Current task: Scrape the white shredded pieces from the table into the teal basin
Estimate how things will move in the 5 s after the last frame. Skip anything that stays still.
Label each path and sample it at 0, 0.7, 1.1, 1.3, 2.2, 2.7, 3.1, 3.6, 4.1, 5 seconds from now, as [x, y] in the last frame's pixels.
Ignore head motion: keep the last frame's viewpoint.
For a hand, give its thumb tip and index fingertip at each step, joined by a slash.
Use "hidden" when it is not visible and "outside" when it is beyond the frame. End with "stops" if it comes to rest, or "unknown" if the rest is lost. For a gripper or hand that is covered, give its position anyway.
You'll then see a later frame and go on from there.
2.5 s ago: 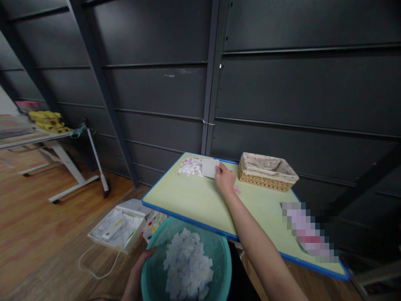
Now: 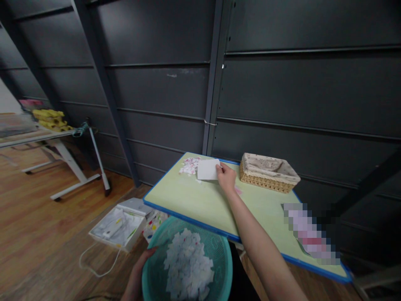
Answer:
white scraper card: [207, 170] [203, 171] [201, 174] [201, 175] [199, 175] [200, 177] [200, 174] [199, 175] [198, 179] hidden
left hand: [160, 251]/[162, 253] [161, 251]/[163, 251] [161, 250]/[164, 251] [161, 250]/[163, 251] [161, 250]/[165, 248] [161, 251]/[164, 251] [161, 250]/[162, 251] [160, 251]/[163, 250] [160, 250]/[166, 246] [161, 250]/[164, 250]
right hand: [218, 166]/[217, 163] [212, 167]/[212, 165] [210, 168]/[210, 166] [211, 168]/[210, 166] [209, 169]/[208, 167] [209, 170]/[208, 168] [209, 169]/[209, 166] [209, 169]/[209, 167] [207, 172]/[206, 171] unknown

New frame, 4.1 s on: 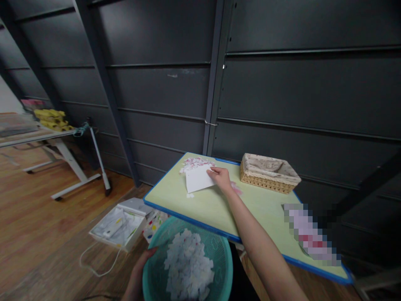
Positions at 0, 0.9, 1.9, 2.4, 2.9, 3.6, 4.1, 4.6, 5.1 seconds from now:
white scraper card: [199, 179] hidden [198, 194] [208, 174] [207, 174] [203, 175] [201, 180] [203, 179] [205, 178]

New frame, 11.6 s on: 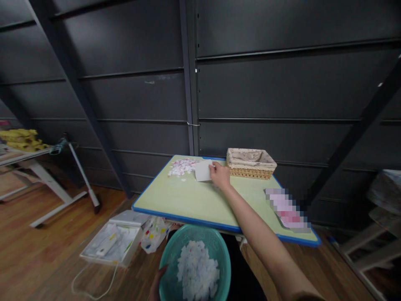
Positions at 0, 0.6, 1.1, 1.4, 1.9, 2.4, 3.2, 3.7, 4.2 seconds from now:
white scraper card: [203, 171] [204, 170] [202, 171] [199, 173] [197, 177] [194, 191] [192, 171] [194, 172] [192, 188]
teal basin: [195, 267] [196, 267] [193, 263] [192, 260] [189, 255] stops
right hand: [211, 166]/[211, 164] [212, 165]/[212, 164] [210, 167]/[209, 165] [207, 168]/[206, 167] [204, 171]/[202, 170] [199, 181]/[200, 184] [200, 172]/[199, 167] [202, 171]/[200, 167] [198, 180]/[199, 182]

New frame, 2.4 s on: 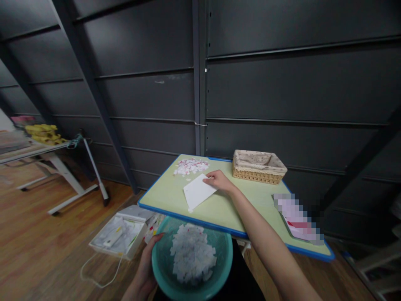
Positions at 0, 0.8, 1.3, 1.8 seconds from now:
white scraper card: [199, 191] [198, 171] [200, 172] [197, 188]
right hand: [205, 181]/[205, 184] [205, 172]/[205, 168] [208, 171]/[206, 168] [204, 180]/[204, 183]

